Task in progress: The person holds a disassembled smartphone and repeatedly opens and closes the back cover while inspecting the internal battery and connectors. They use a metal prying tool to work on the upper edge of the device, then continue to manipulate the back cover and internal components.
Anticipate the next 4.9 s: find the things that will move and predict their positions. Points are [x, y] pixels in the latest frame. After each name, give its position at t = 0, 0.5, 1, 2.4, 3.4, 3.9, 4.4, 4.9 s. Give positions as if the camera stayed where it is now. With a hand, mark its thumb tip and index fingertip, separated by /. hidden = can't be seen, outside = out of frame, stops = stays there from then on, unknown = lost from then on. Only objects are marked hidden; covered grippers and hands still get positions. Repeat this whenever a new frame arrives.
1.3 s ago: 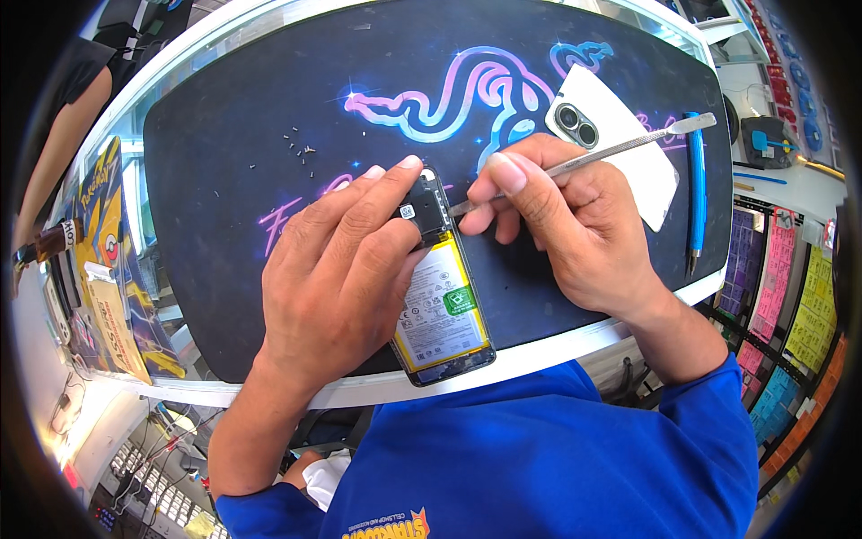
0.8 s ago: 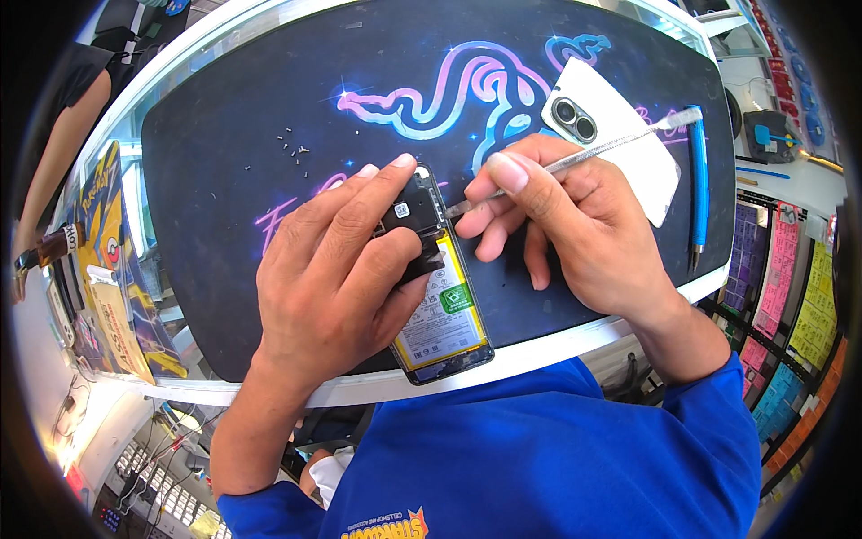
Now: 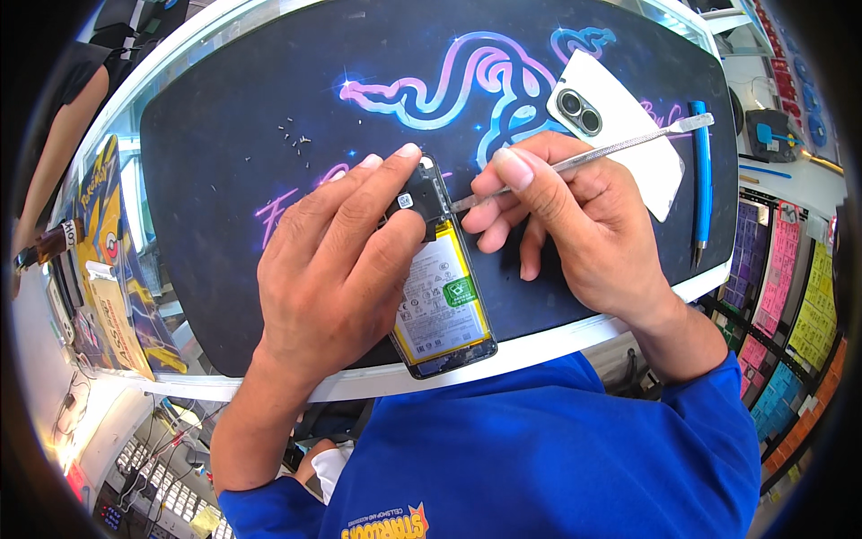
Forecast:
metal prying tool: [586, 156] [576, 155] [578, 158] [597, 125] [581, 126] [582, 135] [576, 133] [572, 130]
black plastic motherboard cover: [407, 202] [406, 202] [407, 210] [422, 212] [420, 218] [419, 219] [417, 220] [408, 219]
left hand: [396, 231]/[402, 224] [398, 229]/[401, 221] [409, 243]/[418, 192] [425, 225]/[449, 138] [424, 221]/[431, 182] [427, 222]/[424, 192] [423, 223]/[419, 193] [410, 231]/[416, 186]
right hand: [509, 155]/[474, 193] [514, 144]/[472, 185] [516, 147]/[470, 186] [509, 125]/[466, 160] [490, 135]/[454, 165] [490, 147]/[458, 174] stops

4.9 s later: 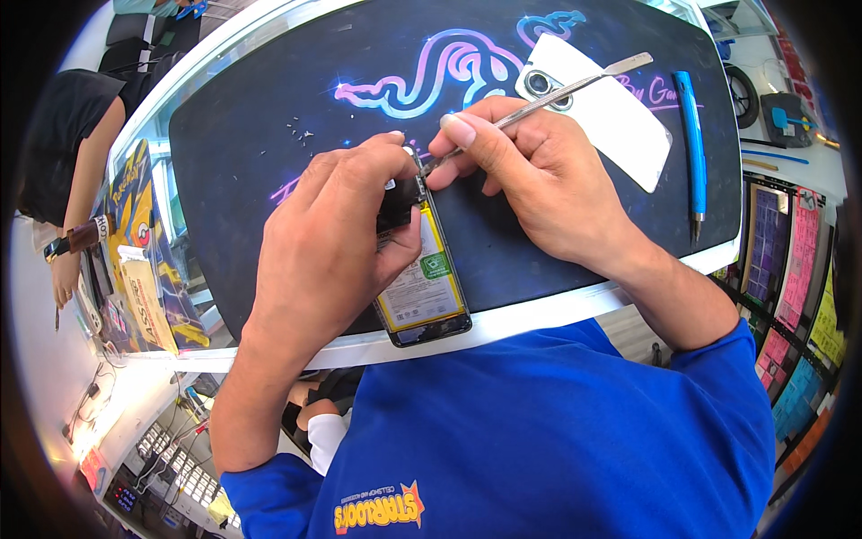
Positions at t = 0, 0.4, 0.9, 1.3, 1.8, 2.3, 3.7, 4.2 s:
metal prying tool: [536, 105] [536, 104] [553, 99] [466, 169] [466, 168] [476, 145] [483, 187] [480, 162]
black plastic motherboard cover: [396, 194] [407, 193] [405, 194] [406, 190] [386, 192] [373, 186] stops
left hand: [402, 207]/[398, 164] [398, 206]/[408, 168] [400, 204]/[404, 169] [402, 207]/[395, 177] [391, 227]/[379, 178] [363, 210]/[369, 124] [348, 198]/[382, 130] [350, 196]/[384, 130]
right hand: [450, 127]/[435, 155] [451, 122]/[440, 174] [464, 115]/[438, 141] [435, 204]/[433, 169] [435, 197]/[439, 161] [437, 182]/[428, 151] [430, 199]/[468, 185] [437, 170]/[416, 143]

